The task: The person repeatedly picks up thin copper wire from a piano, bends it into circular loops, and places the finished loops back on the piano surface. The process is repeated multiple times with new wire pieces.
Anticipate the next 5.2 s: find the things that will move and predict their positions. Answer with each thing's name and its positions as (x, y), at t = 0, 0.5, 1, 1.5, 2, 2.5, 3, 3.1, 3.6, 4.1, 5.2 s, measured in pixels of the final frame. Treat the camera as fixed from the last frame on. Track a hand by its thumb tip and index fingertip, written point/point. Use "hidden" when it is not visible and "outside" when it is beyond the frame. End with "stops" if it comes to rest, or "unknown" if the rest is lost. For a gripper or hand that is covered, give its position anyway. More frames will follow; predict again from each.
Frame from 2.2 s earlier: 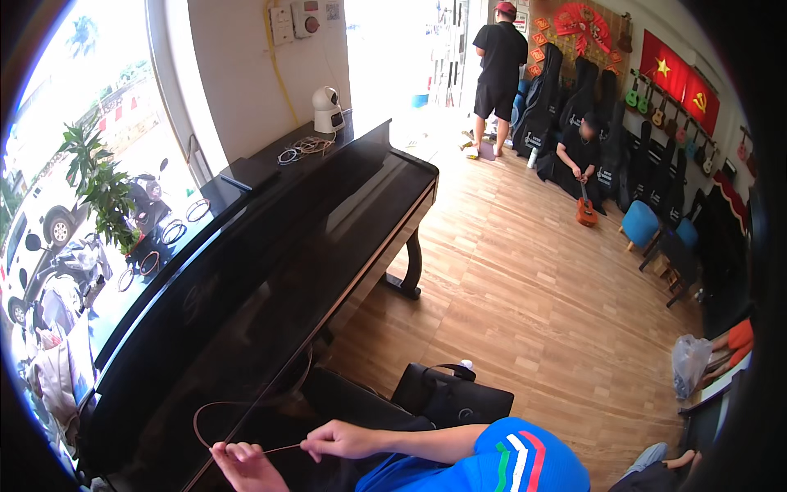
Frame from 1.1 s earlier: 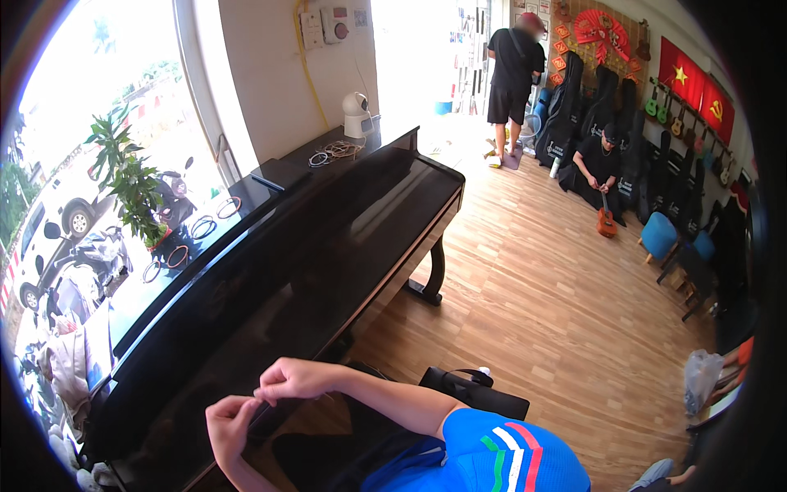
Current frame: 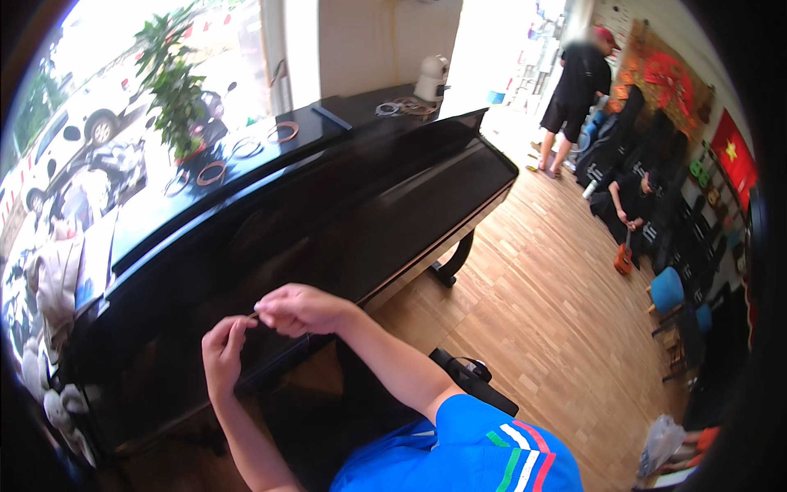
thin copper wire: (256, 317) (267, 275) (282, 272) (265, 255) (274, 327) (260, 323) (279, 272) (258, 259) (270, 337) (260, 334) (271, 320)
left hand: (242, 321)/(250, 321) (247, 314)/(257, 314) (245, 314)/(253, 311) (275, 335)/(276, 324) (261, 329)/(265, 325) (244, 318)/(256, 311) (265, 328)/(273, 321) (267, 332)/(272, 324) (260, 331)/(264, 328) (246, 324)/(258, 332) (272, 336)/(269, 330)
right hand: (263, 304)/(276, 322) (319, 236)/(302, 237) (362, 229)/(363, 248) (250, 280)/(253, 276) (278, 336)/(288, 348) (270, 295)/(259, 318) (283, 237)/(266, 236) (246, 288)/(241, 281) (274, 343)/(291, 356) (274, 310)/(272, 334) (277, 329)/(286, 334)

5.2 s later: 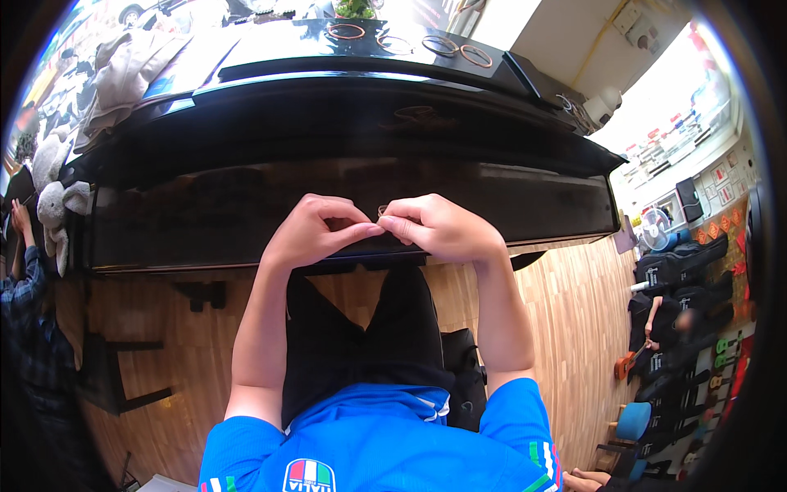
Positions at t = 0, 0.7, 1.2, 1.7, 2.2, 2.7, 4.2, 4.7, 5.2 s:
thin copper wire: (382, 214) (368, 212) (359, 203) (361, 219) (363, 220) (365, 207) (360, 217) (360, 206) (356, 198)
left hand: (373, 231)/(369, 222) (353, 191)/(360, 210) (344, 179)/(347, 201) (349, 194)/(352, 210) (352, 196)/(354, 212) (352, 190)/(351, 215) (348, 190)/(353, 205) (344, 183)/(349, 203) (336, 176)/(345, 195)
right hand: (387, 228)/(388, 237) (381, 182)/(364, 203) (395, 182)/(365, 199) (384, 224)/(361, 226) (383, 239)/(369, 226) (370, 211)/(372, 203) (375, 231)/(363, 201) (375, 205)/(368, 193) (384, 208)/(369, 200)

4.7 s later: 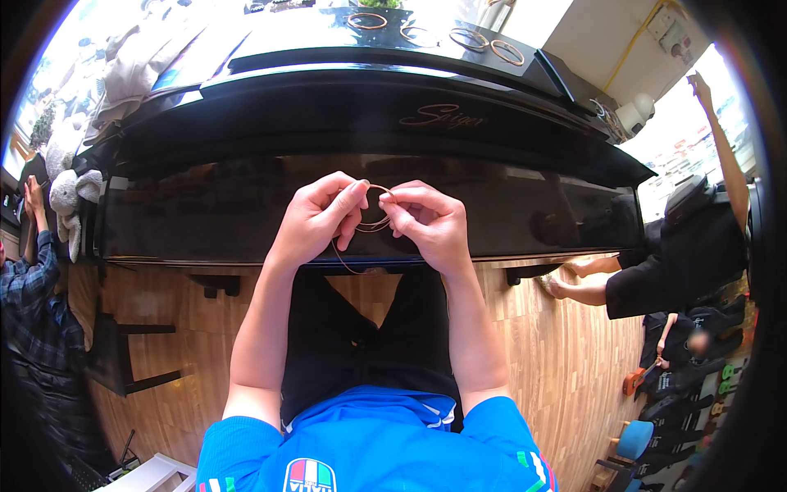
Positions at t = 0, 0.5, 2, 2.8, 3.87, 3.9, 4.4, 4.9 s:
thin copper wire: (374, 209) (370, 201) (368, 195) (379, 204) (367, 197) (366, 195) (372, 199) (373, 203)
left hand: (358, 185)/(362, 205) (349, 177)/(358, 197) (345, 174)/(355, 193) (358, 183)/(365, 201) (343, 170)/(353, 189) (342, 170)/(352, 189) (348, 179)/(360, 190) (353, 178)/(362, 197)
right hand: (391, 209)/(384, 196) (400, 213)/(384, 203) (393, 208)/(385, 195) (408, 213)/(405, 190) (395, 217)/(389, 200) (394, 218)/(389, 200) (398, 218)/(395, 197) (394, 225)/(393, 203)

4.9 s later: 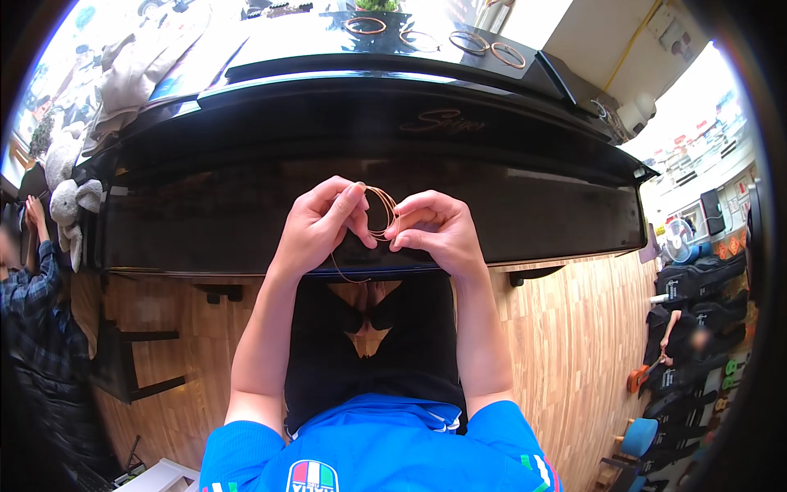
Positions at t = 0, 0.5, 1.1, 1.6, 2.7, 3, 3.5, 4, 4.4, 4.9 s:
thin copper wire: (376, 213) (372, 206) (382, 208) (367, 207) (439, 180) (422, 188) (413, 194) (402, 191) (404, 196) (388, 203)
left hand: (356, 189)/(364, 207) (349, 181)/(358, 202) (361, 193)/(371, 209) (344, 180)/(355, 202) (348, 232)/(349, 241) (338, 190)/(347, 181) (385, 207)/(395, 199) (413, 266)/(390, 206) (392, 319)/(386, 284) (362, 188)/(379, 193)
right hand: (398, 235)/(396, 213) (404, 227)/(395, 217) (394, 221)/(390, 199) (393, 220)/(389, 199) (465, 179)/(447, 173) (447, 187)/(429, 184) (430, 191)/(417, 189) (429, 194)/(418, 188) (432, 195)/(420, 190) (405, 208)/(397, 198)

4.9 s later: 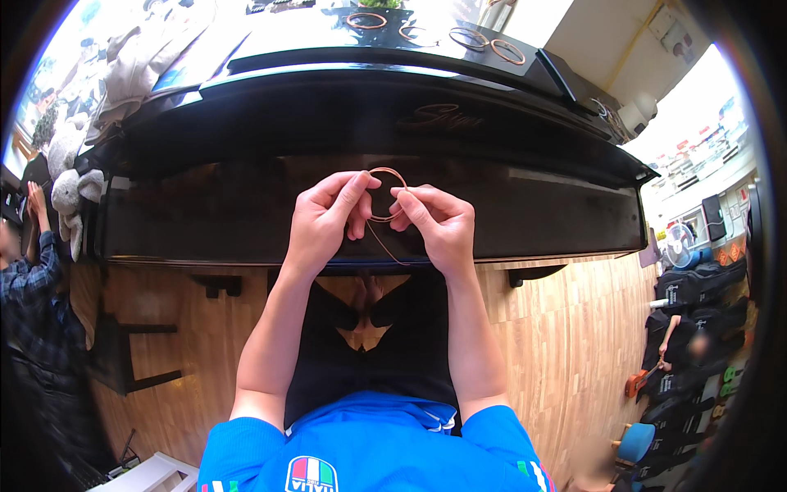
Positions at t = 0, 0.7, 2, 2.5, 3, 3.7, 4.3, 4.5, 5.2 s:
thin copper wire: (386, 194) (357, 176) (391, 205) (396, 207) (393, 205) (387, 209) (403, 202) (371, 128) (296, 27)
left hand: (360, 178)/(377, 185) (323, 164)/(347, 168) (376, 187)/(387, 190) (384, 201)/(391, 198) (387, 200)/(390, 193) (380, 193)/(388, 192) (384, 197)/(386, 193) (342, 119)/(350, 115) (407, 337)/(418, 336)
right hand: (403, 199)/(395, 190) (399, 264)/(396, 258) (441, 173)/(431, 165) (422, 192)/(414, 188) (411, 201)/(405, 192) (402, 202)/(398, 190) (430, 191)/(426, 174) (455, 181)/(449, 160) (437, 194)/(444, 165)

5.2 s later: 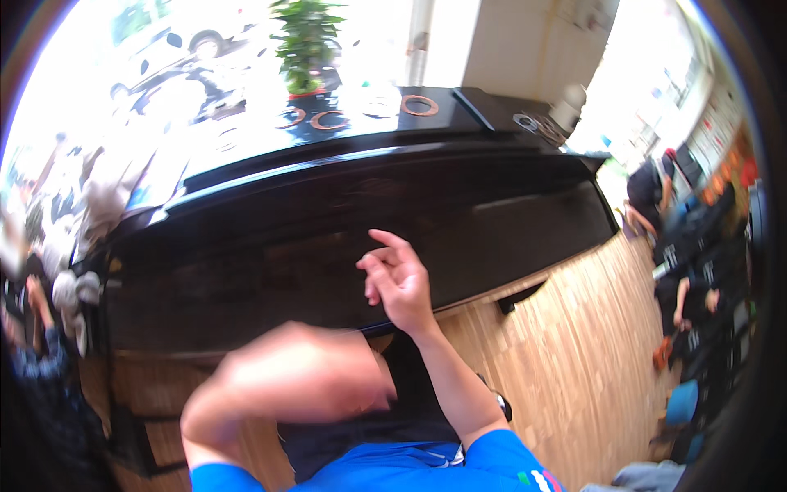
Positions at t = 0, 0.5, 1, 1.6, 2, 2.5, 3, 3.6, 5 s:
coiled copper wire loop: (419, 106) (419, 106) (419, 106) (419, 106) (419, 106) (419, 106) (419, 106) (419, 106) (333, 252)
left hand: (365, 392)/(377, 389) (429, 479)/(445, 474) (421, 480)/(438, 477) (451, 482)/(458, 473) (461, 476)/(473, 469) (423, 476)/(427, 468) (444, 477)/(444, 472) (325, 265)/(320, 270) (312, 255)/(313, 246)
right hand: (370, 263)/(373, 235) (366, 261)/(367, 234) (367, 262)/(369, 236) (369, 260)/(368, 237) (370, 259)/(368, 238) (372, 258)/(369, 239) (374, 258)/(371, 239) (383, 224)/(376, 214) (356, 242)/(349, 237)

